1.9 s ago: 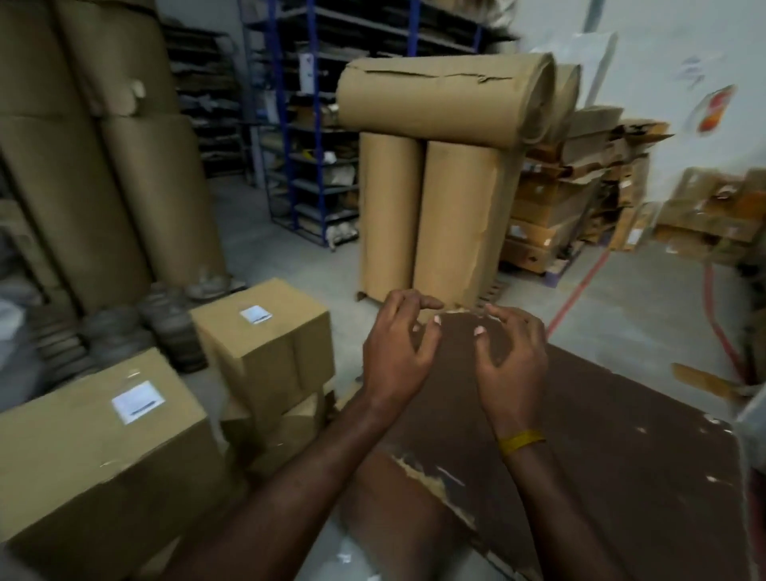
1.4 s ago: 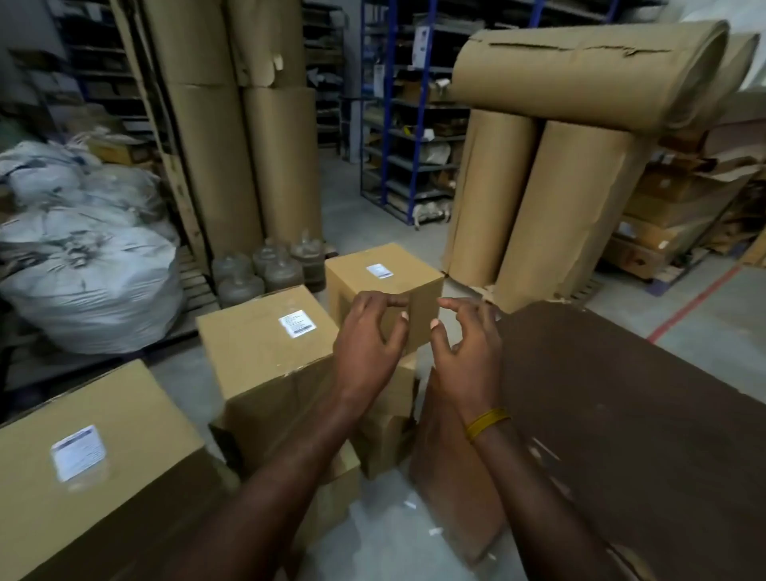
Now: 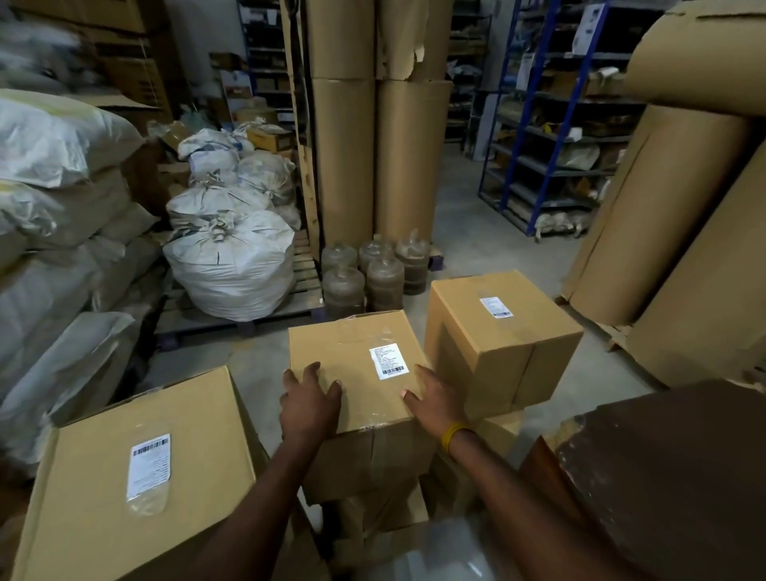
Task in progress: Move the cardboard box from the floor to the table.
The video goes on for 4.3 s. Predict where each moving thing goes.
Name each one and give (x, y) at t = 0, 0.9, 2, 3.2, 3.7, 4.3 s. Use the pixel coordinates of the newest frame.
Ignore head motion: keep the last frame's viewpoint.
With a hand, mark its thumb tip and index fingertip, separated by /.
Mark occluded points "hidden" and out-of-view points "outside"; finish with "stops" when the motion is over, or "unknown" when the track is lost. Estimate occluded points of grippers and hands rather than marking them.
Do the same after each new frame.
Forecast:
brown cardboard box: (359, 389) (619, 522) outside stops
white barcode label with clear tape: (388, 361) (699, 535) outside stops
left hand: (341, 382)/(317, 364) (580, 508)/(576, 470) outside outside stops
right hand: (400, 392)/(415, 367) outside outside outside outside outside

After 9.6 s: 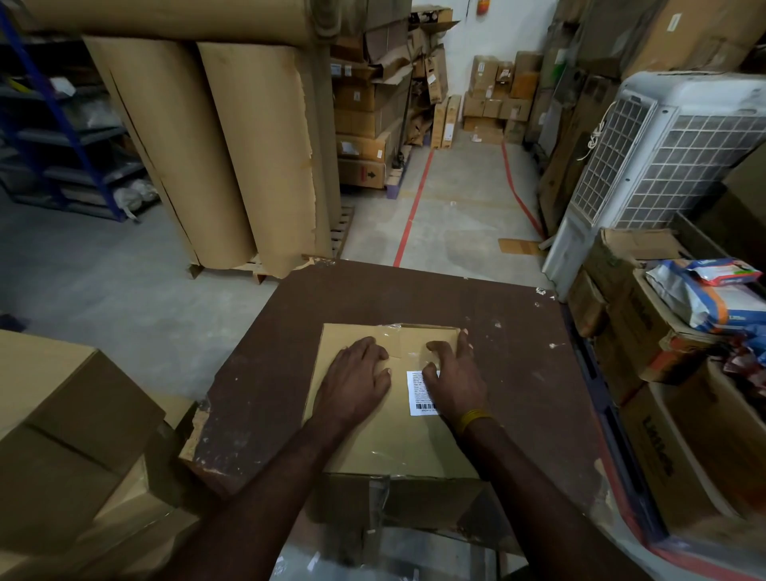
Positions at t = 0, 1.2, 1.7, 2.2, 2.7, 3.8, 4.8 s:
white barcode label with clear tape: (423, 393) (425, 392) (427, 391) (429, 390) (430, 387) (428, 370) (366, 350)
left hand: (387, 366)/(385, 349) (389, 368)/(386, 351) (398, 368)/(392, 350) (420, 377)/(412, 353) (417, 366)/(411, 367) (417, 354)/(421, 357) (362, 337)/(365, 346)
right hand: (430, 363)/(430, 345) (430, 355)/(429, 348) (442, 349)/(432, 327) (443, 351)/(434, 323) (438, 371)/(457, 330) (448, 372)/(453, 342) (405, 440)/(417, 393)

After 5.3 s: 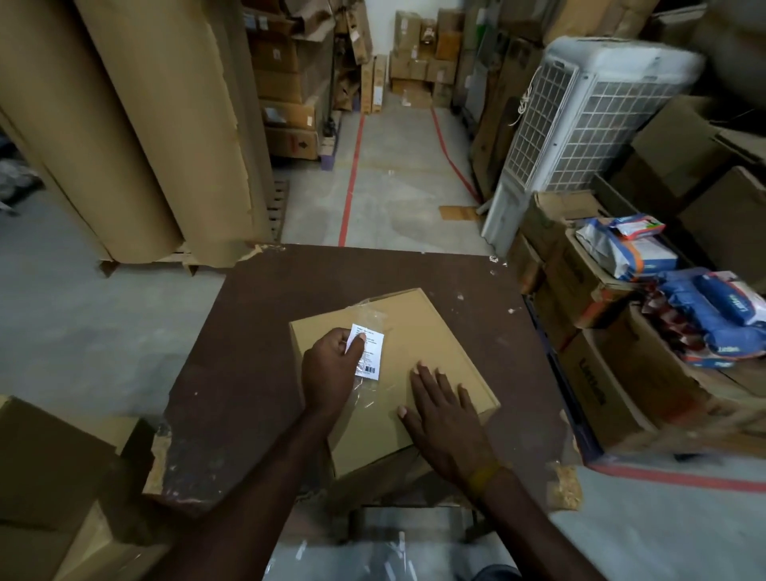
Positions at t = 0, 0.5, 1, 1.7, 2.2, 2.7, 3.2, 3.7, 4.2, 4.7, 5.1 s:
right hand: (409, 408)/(414, 365) (393, 387)/(405, 351) (392, 370)/(404, 336) (411, 385)/(408, 353) (409, 381)/(403, 349) (404, 387)/(400, 362) (403, 385)/(399, 354) (412, 395)/(410, 376) (412, 402)/(407, 371) (427, 399)/(410, 354) (416, 374)/(403, 341)

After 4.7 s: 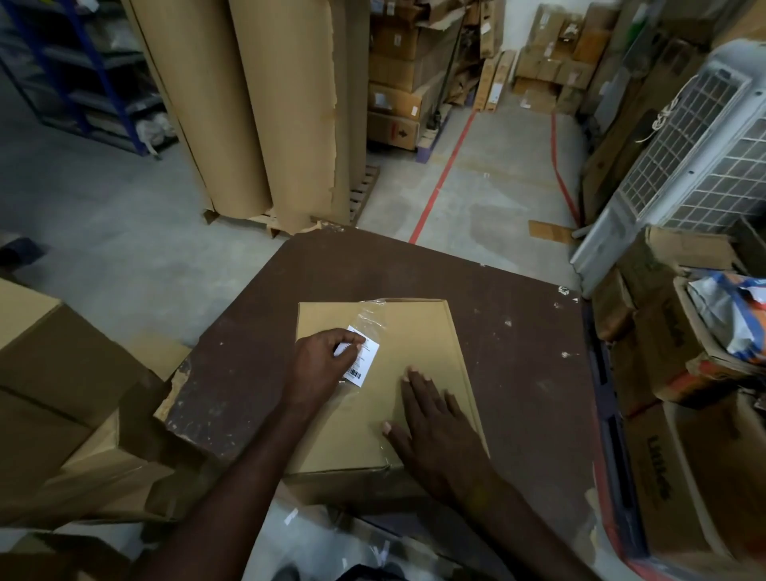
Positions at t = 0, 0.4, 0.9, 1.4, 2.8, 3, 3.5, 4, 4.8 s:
right hand: (392, 425)/(404, 369) (390, 394)/(404, 353) (392, 373)/(416, 337) (385, 395)/(409, 349) (383, 438)/(404, 402) (387, 421)/(403, 370) (393, 442)/(409, 384) (395, 433)/(411, 375) (376, 424)/(384, 368)

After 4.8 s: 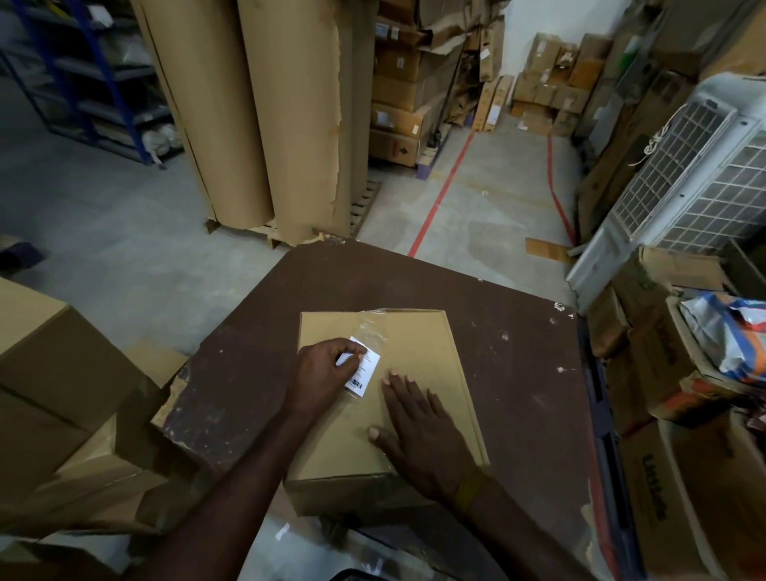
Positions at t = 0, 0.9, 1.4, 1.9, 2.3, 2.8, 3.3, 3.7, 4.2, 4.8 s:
brown cardboard box: (381, 400) (381, 400) (381, 400) (381, 400) (381, 400) (381, 400) (381, 400) (378, 408) (375, 418) outside
white barcode label with clear tape: (359, 367) (361, 367) (361, 368) (360, 368) (361, 368) (358, 370) (359, 369) (362, 369) (326, 410) outside
left hand: (356, 356)/(365, 354) (357, 356)/(366, 356) (358, 357)/(366, 355) (357, 358)/(365, 355) (359, 357)/(366, 356) (355, 358)/(361, 357) (356, 361)/(364, 357) (360, 357)/(367, 356) (323, 399)/(328, 394) outside
right hand: (377, 430)/(385, 377) (386, 436)/(396, 380) (393, 445)/(400, 384) (392, 462)/(403, 397) (377, 439)/(399, 396) (399, 391)/(420, 350) (379, 419)/(386, 367) (392, 436)/(392, 382) (438, 431)/(481, 401) outside

